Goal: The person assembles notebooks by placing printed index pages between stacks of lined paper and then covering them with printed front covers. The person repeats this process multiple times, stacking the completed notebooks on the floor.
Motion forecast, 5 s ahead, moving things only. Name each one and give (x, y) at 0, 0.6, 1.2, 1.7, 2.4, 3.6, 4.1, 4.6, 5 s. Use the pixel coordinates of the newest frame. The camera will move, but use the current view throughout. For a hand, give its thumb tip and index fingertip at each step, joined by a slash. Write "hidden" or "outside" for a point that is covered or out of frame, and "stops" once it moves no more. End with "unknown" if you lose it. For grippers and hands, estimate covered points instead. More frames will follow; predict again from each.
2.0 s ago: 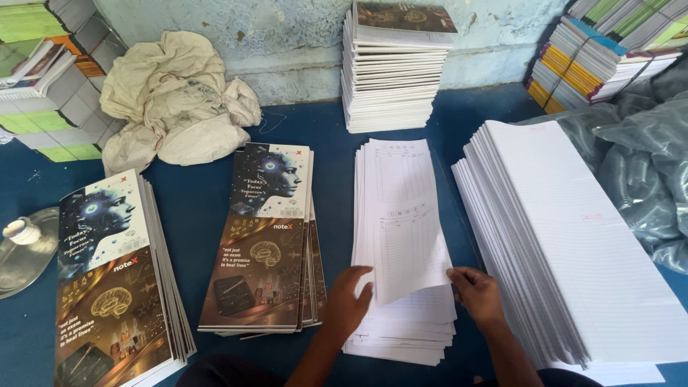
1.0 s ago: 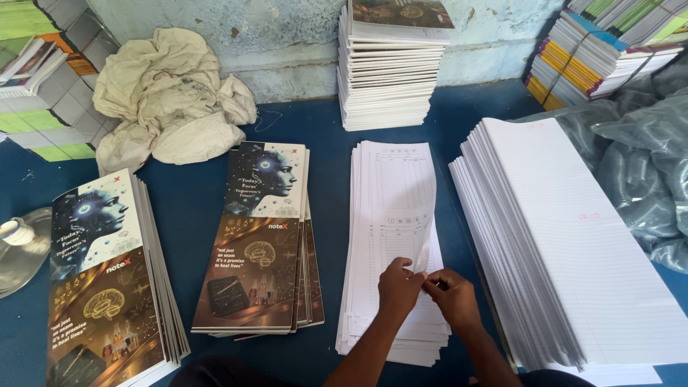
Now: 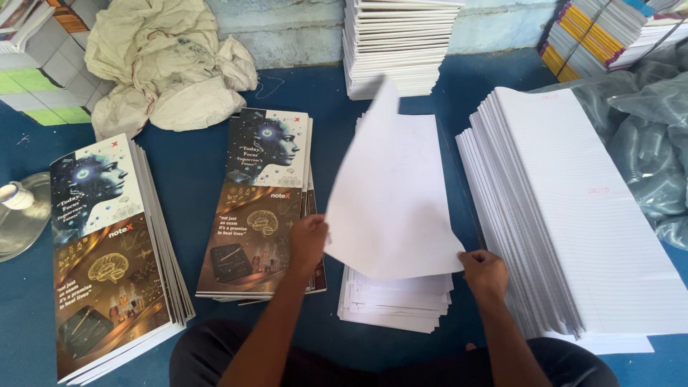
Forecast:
folded white index sheet: (389, 193) (383, 205) (389, 206) (385, 207) (393, 207) stops
folded bundle of lined paper: (588, 200) (588, 200) (588, 200) (588, 200) (588, 200) (579, 201) (574, 204) (567, 204) (562, 203)
left hand: (326, 225)/(328, 219) (308, 263)/(311, 258) (321, 272)/(317, 262) (310, 279)/(302, 271) (346, 251)/(342, 249) (511, 256)/(516, 266) (542, 276)/(530, 268) (545, 266)/(536, 253) (516, 257)/(513, 251)
right hand: (460, 256)/(464, 263) (457, 283)/(468, 283) (447, 273)/(468, 252) (422, 275)/(432, 250) (500, 220)/(514, 199) (523, 215)/(535, 203) (514, 221)/(526, 204) (568, 221)/(606, 223) (579, 217)/(585, 227)

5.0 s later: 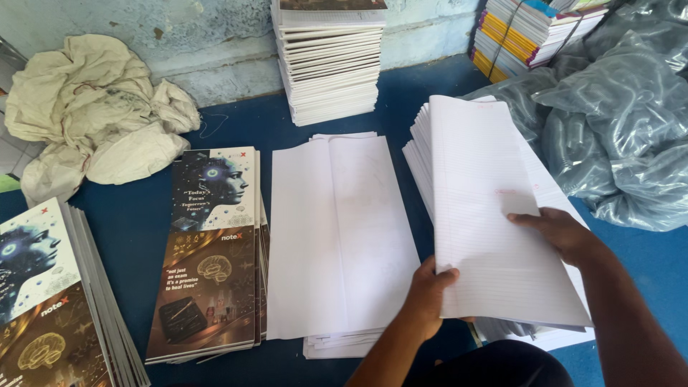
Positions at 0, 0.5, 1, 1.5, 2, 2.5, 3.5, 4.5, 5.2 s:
folded white index sheet: (340, 234) (340, 234) (328, 235) (316, 237) (317, 237) (313, 233) (348, 228) (350, 214) (350, 210)
folded bundle of lined paper: (495, 206) (480, 203) (421, 201) (383, 214) (373, 218) (372, 218) (392, 214) hidden hidden
left hand: (456, 269)/(455, 261) (433, 264)/(435, 256) (309, 256)/(302, 256) (281, 296)/(248, 277) (265, 297)/(243, 277) (279, 278)/(282, 274) (317, 241)/(305, 242) (305, 210)/(315, 211) (301, 206)/(313, 208)
right hand: (511, 217)/(522, 224) (505, 216)/(503, 199) (441, 214)/(445, 194) (400, 225)/(401, 211) (389, 226)/(391, 216) (388, 229)/(390, 221) (386, 234)/(384, 223) (384, 235)/(383, 217) (384, 234)/(380, 219)

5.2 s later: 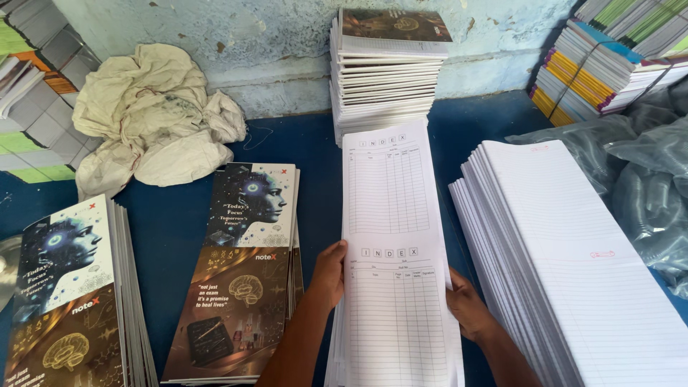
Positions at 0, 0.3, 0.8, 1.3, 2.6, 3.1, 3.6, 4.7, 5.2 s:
folded white index sheet: (396, 254) (395, 254) (396, 254) (396, 254) (394, 249) (391, 257) (389, 275) stops
left hand: (343, 242)/(354, 244) (342, 241)/(354, 243) (342, 241)/(354, 243) (344, 240)/(354, 241) (368, 246)/(366, 237) (370, 254)/(368, 245) (366, 271)/(364, 266) (357, 317)/(356, 311) (363, 315)/(365, 307)
right hand: (431, 285)/(426, 265) (431, 283)/(424, 269) (428, 287)/(423, 272) (428, 290)/(423, 272) (434, 275)/(425, 270) (430, 273)/(421, 282) (407, 300)/(409, 298) (411, 332)/(418, 333) (419, 334)/(430, 313)

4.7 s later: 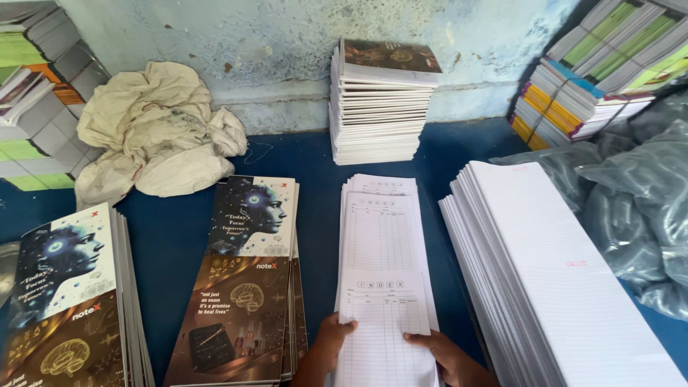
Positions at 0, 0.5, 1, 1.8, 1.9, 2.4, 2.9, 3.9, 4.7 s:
left hand: (356, 323)/(353, 319) (361, 321)/(363, 314) (366, 316)/(365, 309) (363, 316)/(363, 310) (363, 317)/(363, 311) (365, 317)/(363, 312) (365, 314)/(368, 312) (285, 316)/(262, 305) (287, 316)/(276, 292)
right hand: (407, 337)/(413, 340) (415, 338)/(425, 320) (419, 337)/(422, 325) (420, 329)/(419, 323) (420, 332)/(422, 328) (417, 323)/(419, 327) (417, 318)/(422, 305) stops

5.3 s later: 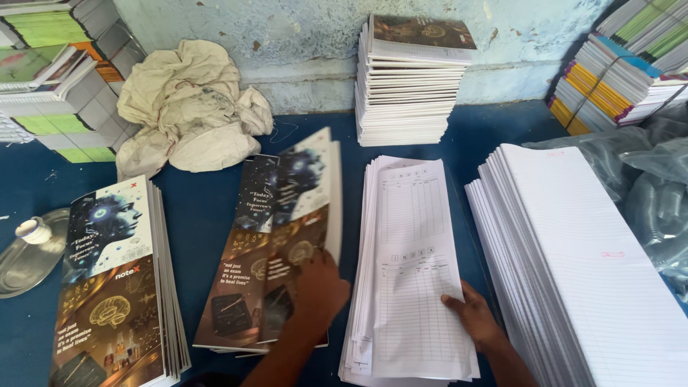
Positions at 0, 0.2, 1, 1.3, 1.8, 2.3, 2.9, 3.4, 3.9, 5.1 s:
folded white index sheet: (417, 260) (419, 257) (457, 247) (454, 247) (432, 249) (438, 265) (444, 265) hidden hidden hidden
printed noteX notebook cover: (299, 230) (326, 233) (353, 246) (361, 246) (372, 250) (391, 253) (395, 257) (399, 255) (401, 256) (413, 218)
left hand: (338, 285)/(319, 252) (362, 291)/(344, 256) (390, 313)/(381, 283) (389, 306)/(386, 281) (399, 305)/(407, 275) (413, 312)/(416, 279) (362, 273)/(357, 266) (361, 255)/(351, 251) (362, 258)/(362, 255) (355, 194)/(368, 192)
right hand: (442, 295)/(447, 282) (445, 297)/(446, 281) (487, 290)/(490, 275) (481, 288)/(482, 271) (441, 285)/(442, 273) (431, 290)/(432, 279) (436, 278)/(432, 281) (437, 256)/(437, 261) (429, 248)/(427, 238) (448, 225)/(444, 208)

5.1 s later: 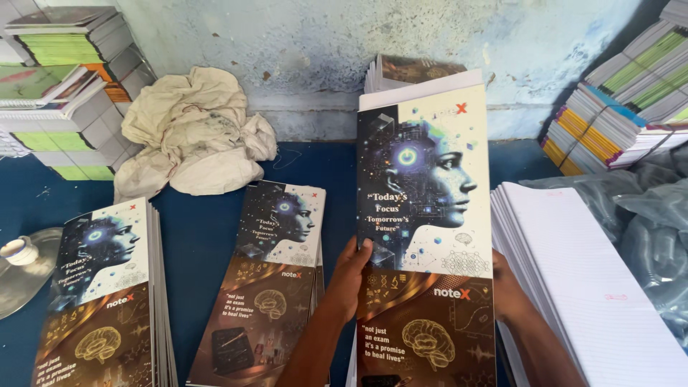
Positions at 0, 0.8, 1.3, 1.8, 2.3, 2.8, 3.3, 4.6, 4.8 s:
printed noteX notebook cover: (424, 263) (430, 263) (429, 263) (429, 263) (427, 261) (412, 263) (407, 266) (394, 298) (395, 298)
left hand: (369, 240)/(380, 236) (370, 238)/(382, 232) (370, 237)/(381, 231) (371, 238)/(381, 231) (376, 243)/(380, 235) (367, 242)/(370, 237) (365, 246)/(368, 240) (356, 281)/(360, 282) (356, 309)/(360, 317)
right hand: (457, 271)/(453, 253) (471, 280)/(475, 262) (469, 283)/(461, 277) (473, 284)/(464, 280) (472, 288)/(480, 271) (472, 262)/(461, 254) (450, 286)/(451, 275) (422, 342)/(423, 334) (422, 338)/(421, 332)

